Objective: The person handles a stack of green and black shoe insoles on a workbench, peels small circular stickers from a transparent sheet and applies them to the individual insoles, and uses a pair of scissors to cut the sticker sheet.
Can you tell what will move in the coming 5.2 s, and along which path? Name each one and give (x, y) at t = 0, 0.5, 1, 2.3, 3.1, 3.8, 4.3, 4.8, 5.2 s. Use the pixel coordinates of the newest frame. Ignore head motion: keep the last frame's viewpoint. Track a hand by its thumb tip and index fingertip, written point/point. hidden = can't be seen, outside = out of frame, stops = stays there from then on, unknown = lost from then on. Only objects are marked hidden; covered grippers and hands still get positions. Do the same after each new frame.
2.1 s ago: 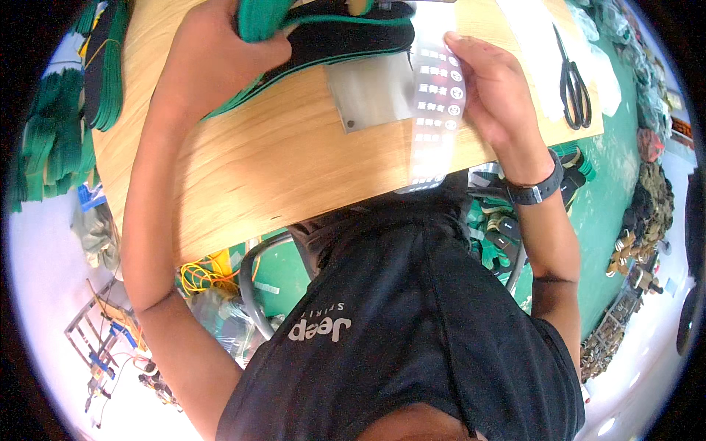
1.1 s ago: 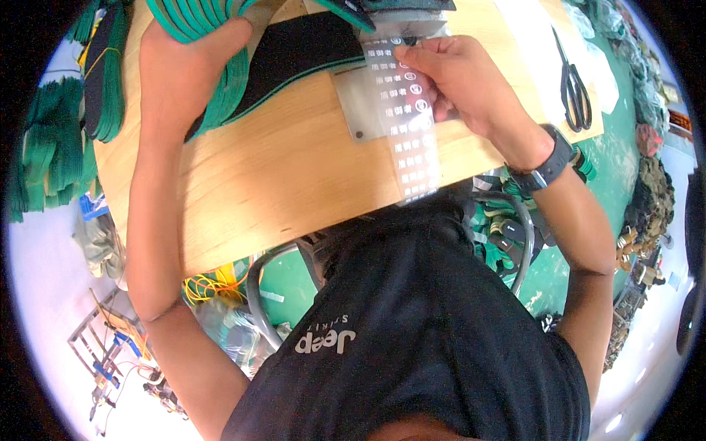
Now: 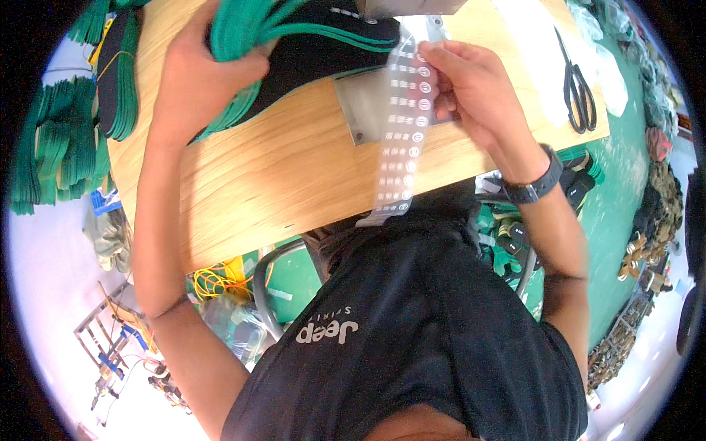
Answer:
stack of green and black insoles: (270, 61) (238, 74) (243, 72) (240, 81) (248, 71) (268, 71) (250, 114) (207, 176) (466, 110)
transparent sticker strip: (406, 123) (398, 111) (400, 110) (393, 112) (398, 115) (482, 125) (516, 127) stops
left hand: (256, 51)/(240, 16) (208, 44)/(194, 27) (218, 45)/(205, 32) (214, 53)/(196, 42) (241, 56)/(227, 39) (260, 101)/(239, 22) (218, 153)/(200, 95) (213, 226)/(148, 163) (83, 100)/(83, 98)
right hand: (431, 45)/(428, 71) (396, 56)/(412, 88) (396, 57)/(408, 87) (407, 61)/(412, 90) (410, 68)/(407, 86) (485, 67)/(482, 52) (357, 174)/(353, 143) (261, 175)/(231, 124) (530, 197)/(566, 106)

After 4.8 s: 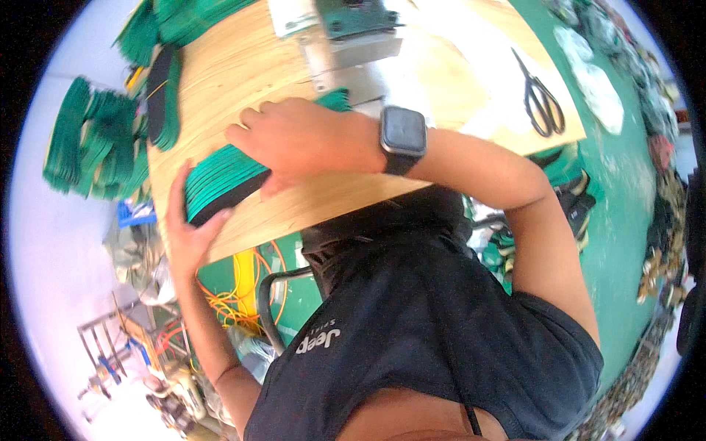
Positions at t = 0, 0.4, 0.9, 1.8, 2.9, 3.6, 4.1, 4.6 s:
stack of green and black insoles: (237, 171) (434, 131) (515, 19) (534, 49) stops
stack of green and black insoles: (163, 97) (163, 97) (185, 89) (273, 158) (204, 139) (329, 141) (333, 143) (337, 149)
yellow rubber band: (159, 87) (159, 87) (182, 84) (279, 202) (384, 154) (442, 103) (439, 110) (455, 90)
left hand: (234, 216)/(192, 158) (140, 102)/(137, 101) (181, 87)/(169, 89) (281, 205)/(263, 173) (268, 193)/(220, 135) (277, 173)/(258, 128) (283, 174)/(259, 119) (274, 162)/(257, 119)
right hand: (276, 180)/(259, 138) (472, 176)/(486, 98) outside (338, 211)/(328, 187) (322, 233)/(317, 98) (406, 155)/(394, 94) (397, 149)/(398, 89) (407, 133)/(406, 95)

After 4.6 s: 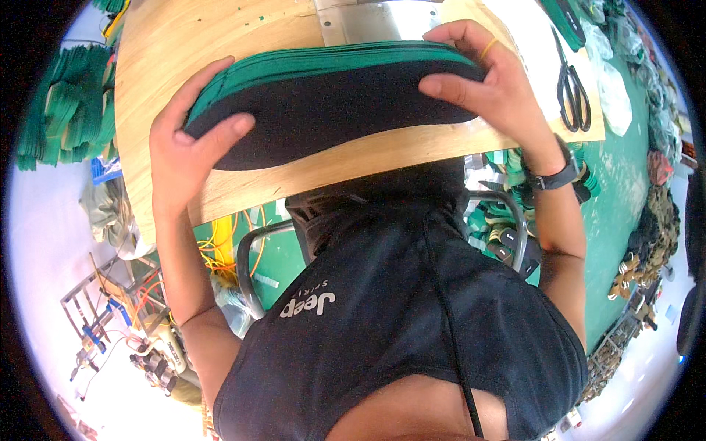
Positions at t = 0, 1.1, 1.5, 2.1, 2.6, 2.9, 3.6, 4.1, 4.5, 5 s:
stack of green and black insoles: (331, 101) (347, 93) (337, 93) (319, 53) (314, 41) (316, 31) stops
transparent sticker strip: hidden hidden hidden hidden hidden hidden (546, 104) (541, 130) (535, 123) (491, 127)
yellow rubber band: (488, 49) (495, 86) (501, 90) (465, 21) (455, 15) (496, 32) (605, 111) (596, 126) (601, 127) (629, 138)
left hand: (249, 118)/(228, 64) (261, 154)/(233, 61) (251, 158)/(230, 57) (241, 108)/(203, 30) (224, 89)/(194, 23) (147, 122)/(123, 88) (538, 74)/(531, 64) (530, 102)/(527, 98) (519, 100)/(520, 103) (482, 112)/(481, 110)
right hand: (423, 88)/(424, 43) (437, 112)/(446, 50) (443, 119)/(453, 48) (422, 55)/outside (421, 38)/outside (502, 9)/outside (585, 78)/(564, 62) (564, 107)/(555, 112) (583, 105)/(551, 112) (581, 101)/(609, 68)

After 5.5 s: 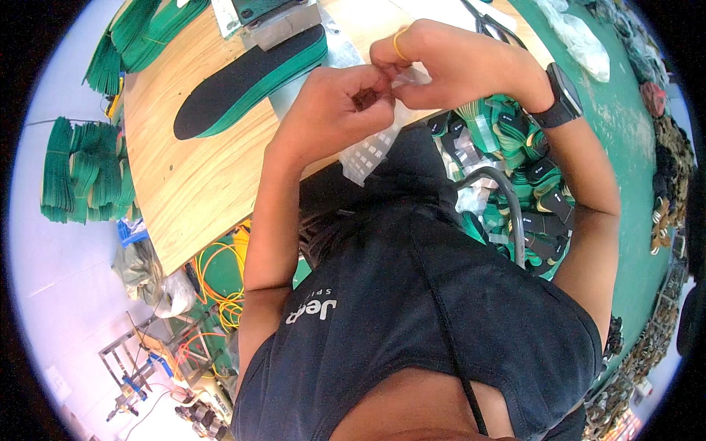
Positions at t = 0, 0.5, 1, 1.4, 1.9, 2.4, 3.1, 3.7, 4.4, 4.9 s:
transparent sticker strip: (377, 135) (374, 144) (369, 134) (386, 131) (385, 100) (390, 85) (398, 98) (385, 114) (414, 131) (362, 138)
black scissors: (491, 24) (491, 24) (491, 24) (491, 24) (493, 38) (512, 103) (489, 100) (500, 115) (452, 25) (458, 30)
yellow rubber band: (398, 45) (410, 55) (417, 54) (433, 71) (487, 89) (539, 114) (526, 109) (536, 127) (502, 17) (401, 79)
left hand: (382, 98)/(378, 96) (396, 91)/(386, 89) (390, 93)/(381, 90) (396, 99)/(388, 97) (390, 59)/(391, 62) (392, 29)/(395, 28) (415, 40)/(411, 40) (399, 62)/(395, 63) (396, 89)/(399, 85) (328, 128)/(342, 104)
right hand: (403, 83)/(401, 74) (410, 77)/(411, 77) (409, 83)/(410, 84) (430, 82)/(420, 79) (504, 42)/(512, 39) (540, 147)/(498, 86) (496, 157)/(479, 82) (496, 143)/(493, 94) (463, 23)/(465, 4) (377, 134)/(370, 123)

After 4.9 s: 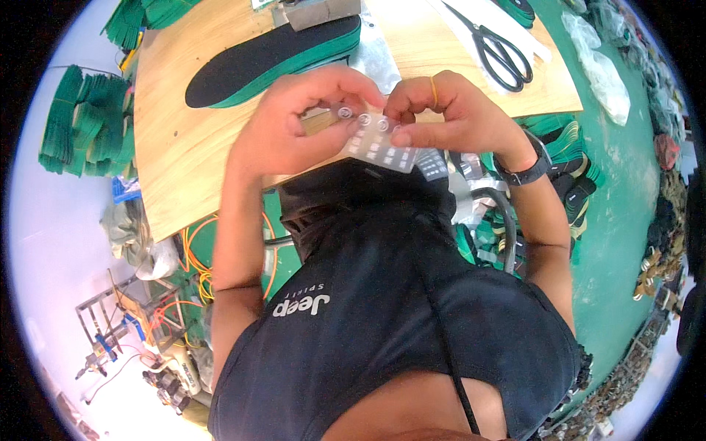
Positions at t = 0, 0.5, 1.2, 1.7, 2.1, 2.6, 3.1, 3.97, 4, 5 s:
transparent sticker strip: (382, 143) (375, 96) (353, 84) (351, 81) (348, 88) (369, 79) (358, 84) (353, 92) (354, 91) (353, 98)
yellow rubber band: (434, 92) (417, 68) (380, 47) hidden hidden hidden (387, 47) (384, 45) (388, 46) (389, 48)
left hand: (349, 126)/(369, 104) (264, 51)/(254, 14) (293, 76)/(282, 29) (293, 74)/(285, 30) (290, 73)/(283, 28) (269, 55)/(269, 45) (239, 59)/(246, 56) (290, 71)/(276, 26) (288, 70)/(276, 27) (266, 56)/(265, 44)
right hand: (398, 142)/(392, 129) (372, 72)/(370, 93) (353, 43)/(341, 61) (352, 41)/(341, 60) (352, 42)/(342, 61) (385, 55)/(376, 75) (358, 47)/(351, 65) (356, 45)/(351, 66) (364, 44)/(357, 64) (356, 46)/(354, 69)

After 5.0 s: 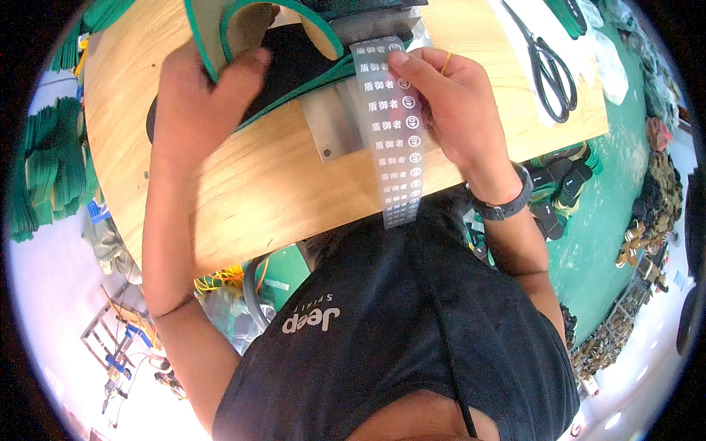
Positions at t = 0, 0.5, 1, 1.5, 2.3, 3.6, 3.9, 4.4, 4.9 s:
stack of green and black insoles: (274, 68) (278, 65) (243, 75) (276, 53) (237, 69) (237, 68) (260, 63) (273, 54) (225, 77)
transparent sticker strip: (392, 127) (447, 123) (405, 127) (389, 135) (402, 118) (396, 118) (389, 128) (415, 110) (388, 115)
yellow rubber band: (446, 63) (448, 61) (451, 60) (445, 67) (444, 54) (440, 52) stops
left hand: (258, 60)/(253, 38) (254, 53)/(253, 29) (201, 49)/(197, 35) (288, 64)/(280, 28) (196, 46)/(193, 34) (192, 56)/(174, 35) (245, 65)/(229, 35) (268, 75)/(248, 32) (196, 60)/(182, 45)
right hand: (399, 51)/(391, 82) (481, 48)/(457, 54) (404, 52)/(393, 75) (396, 56)/(392, 90) (397, 49)/(393, 79) (388, 51)/(395, 81) (386, 49)/(389, 81) (442, 52)/(433, 69) (388, 52)/(393, 85)

